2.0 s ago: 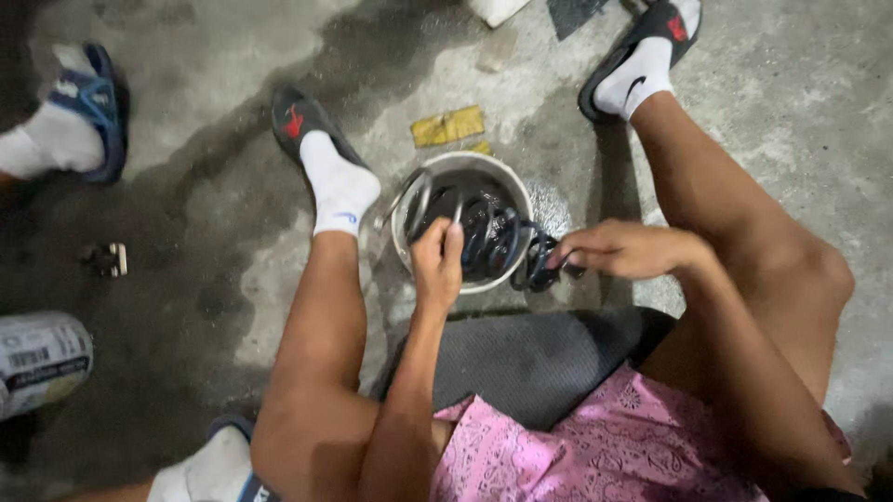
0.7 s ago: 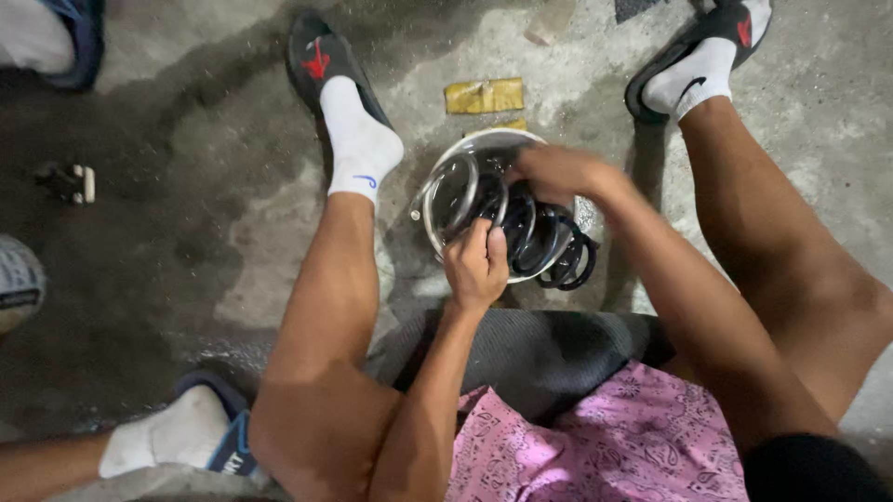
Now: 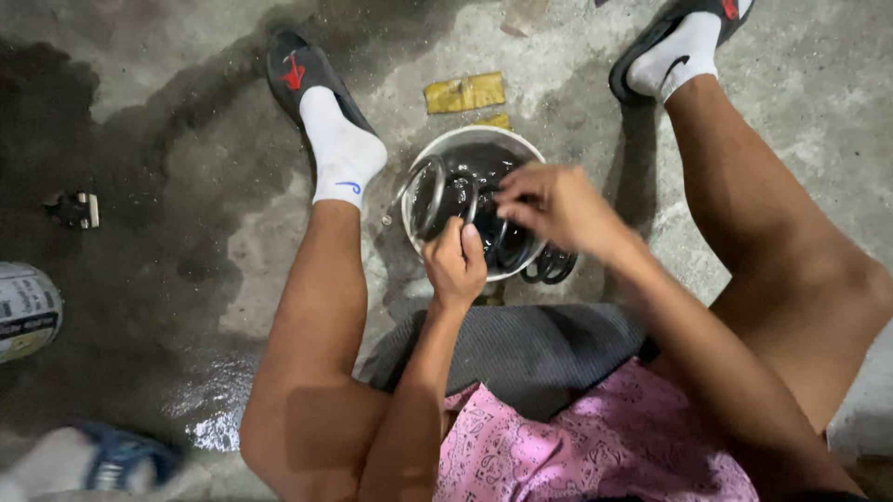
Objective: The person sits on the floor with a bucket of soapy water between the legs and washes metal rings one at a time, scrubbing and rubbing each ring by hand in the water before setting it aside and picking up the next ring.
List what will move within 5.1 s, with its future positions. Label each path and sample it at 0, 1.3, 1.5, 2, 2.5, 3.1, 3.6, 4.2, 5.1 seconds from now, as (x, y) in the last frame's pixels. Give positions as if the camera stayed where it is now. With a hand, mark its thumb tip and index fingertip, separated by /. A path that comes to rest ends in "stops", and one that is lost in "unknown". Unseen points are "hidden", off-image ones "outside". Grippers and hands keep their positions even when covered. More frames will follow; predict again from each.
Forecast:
small dark piece of sandpaper: (502, 201) (518, 185) (516, 191) (510, 200) (505, 215) (539, 183) (540, 169) (509, 201) hidden
right hand: (508, 207)/(503, 192) (516, 195)/(510, 182) (516, 194)/(508, 186) (513, 198)/(509, 185) (501, 211)/(517, 205) (538, 185)/(526, 176) (534, 153)/(529, 156) (497, 207)/(502, 194) (492, 208)/(501, 206)

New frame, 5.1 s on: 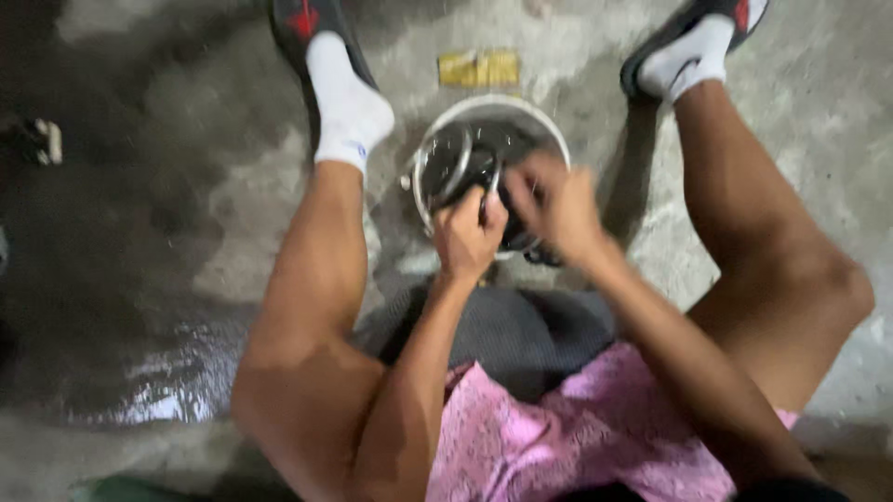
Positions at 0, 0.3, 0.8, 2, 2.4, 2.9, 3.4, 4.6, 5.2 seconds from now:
small dark piece of sandpaper: hidden hidden (522, 173) (537, 194) hidden hidden hidden hidden hidden
left hand: (498, 193)/(485, 210) (494, 193)/(484, 209) (493, 193)/(482, 211) (495, 191)/(486, 207) (490, 194)/(481, 213) (490, 195)/(480, 216) (491, 190)/(481, 210) (487, 196)/(478, 215) (474, 193)/(475, 211)
right hand: (511, 182)/(520, 181) (518, 167)/(526, 169) (509, 180)/(516, 181) (530, 180)/(536, 175) (526, 154)/(520, 145) (511, 148)/(517, 155) (493, 168)/(481, 158) (546, 228)/(513, 200) (540, 217)/(511, 194)

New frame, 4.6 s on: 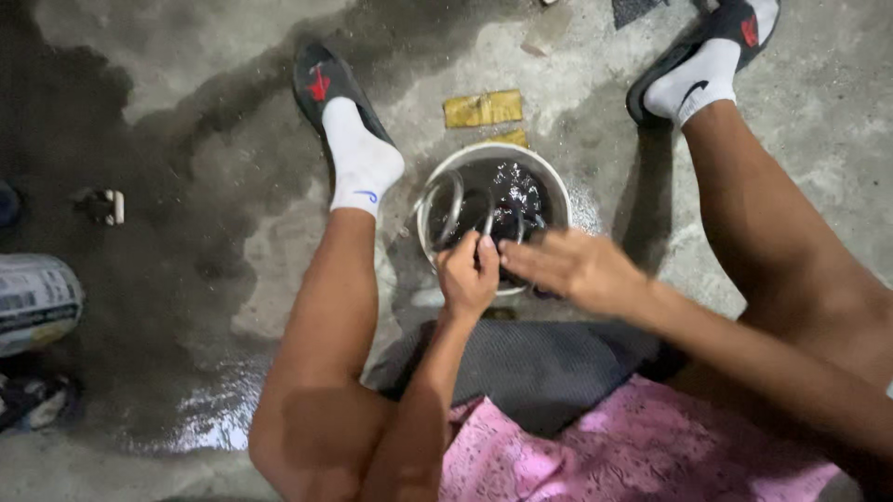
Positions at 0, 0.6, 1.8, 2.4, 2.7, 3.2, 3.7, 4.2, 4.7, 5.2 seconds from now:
right hand: (547, 270)/(511, 243) (541, 258)/(508, 237) (548, 264)/(511, 241) (540, 267)/(504, 246) (553, 262)/(515, 241) (522, 208)/(487, 200) (471, 189)/(469, 196) (525, 265)/(525, 237) (548, 273)/(514, 252) (563, 242)/(526, 217)

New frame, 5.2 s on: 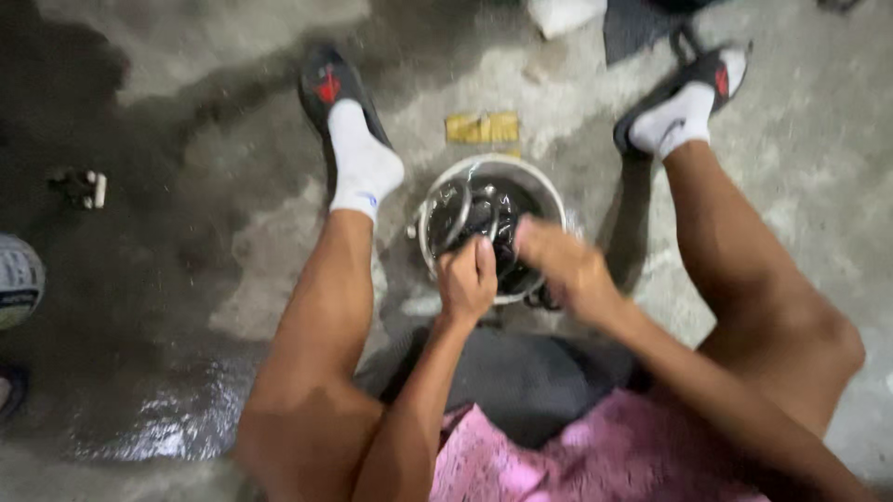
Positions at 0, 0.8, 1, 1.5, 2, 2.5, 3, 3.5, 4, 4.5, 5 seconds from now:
black metal coil spring: (490, 237) (491, 243) (494, 239) (500, 244) (488, 241) (496, 241) (493, 240) (498, 239) (499, 238) (508, 238) (508, 238)
small dark piece of sandpaper: hidden (502, 225) (519, 219) (559, 203) hidden hidden hidden hidden hidden hidden hidden
left hand: (486, 241)/(484, 258) (481, 242)/(475, 264) (480, 244)/(477, 260) (487, 241)/(485, 261) (493, 239)/(488, 256) (494, 237)/(492, 253) (500, 232)/(497, 250) stops
right hand: (557, 254)/(526, 228) (543, 262)/(516, 232) (533, 286)/(509, 253) (589, 226)/(567, 203) (548, 248)/(515, 214) (538, 242)/(518, 221) (538, 240)/(517, 206) (542, 234)/(544, 224) (548, 237)/(516, 202) (549, 237)/(551, 232) (564, 206)/(531, 191)

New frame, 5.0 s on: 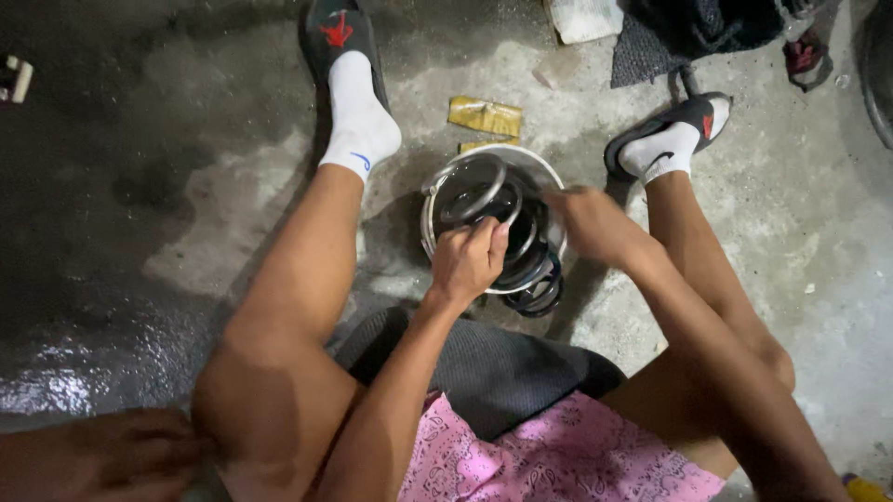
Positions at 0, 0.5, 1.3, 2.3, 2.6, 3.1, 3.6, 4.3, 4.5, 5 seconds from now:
left hand: (505, 225)/(493, 239) (506, 224)/(500, 232) (517, 221)/(507, 232) stops
right hand: (564, 214)/(534, 192) (502, 199)/(476, 189) (570, 237)/(542, 203) (563, 245)/(542, 210) (550, 232)/(541, 210) (612, 255)/(576, 227) (512, 216)/(494, 194) (567, 245)/(554, 228) (574, 255)/(553, 222) (571, 272)/(553, 232)

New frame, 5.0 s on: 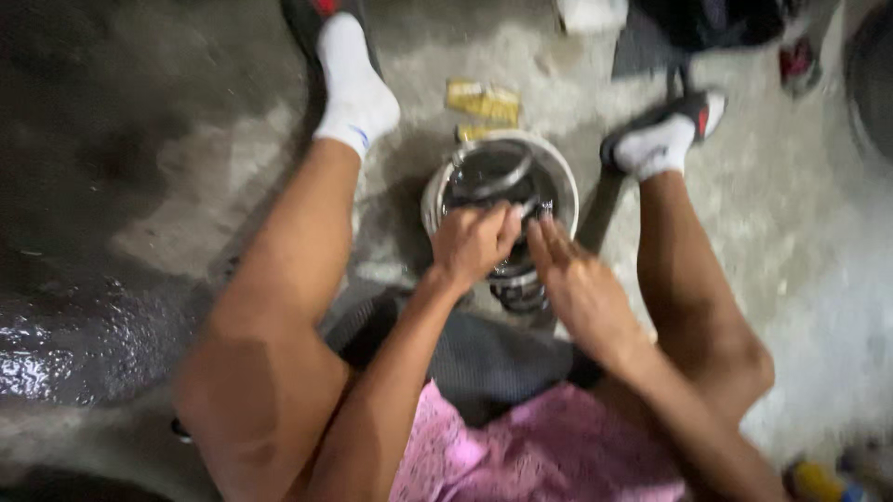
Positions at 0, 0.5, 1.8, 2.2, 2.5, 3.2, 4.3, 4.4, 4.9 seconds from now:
black metal coil spring: (502, 229) (502, 228) (492, 224) (479, 230) (488, 228) (502, 227) (498, 221) (495, 228) (452, 220)
small dark piece of sandpaper: hidden hidden hidden (506, 176) (516, 185) (543, 210) hidden hidden hidden
left hand: (517, 211)/(501, 223) (512, 210)/(502, 217) (477, 216)/(462, 214) (462, 232)/(451, 222) (470, 227)/(460, 220) (494, 220)/(477, 226) (505, 223)/(489, 227) (499, 220)/(482, 229) (443, 218)/(422, 227)
right hand: (561, 264)/(545, 223) (557, 247)/(543, 210) (534, 212)/(513, 189) (493, 208)/(497, 209) (497, 199)/(500, 203) (537, 216)/(523, 192) (551, 280)/(533, 234) (543, 301)/(529, 259) (519, 241)/(525, 207)

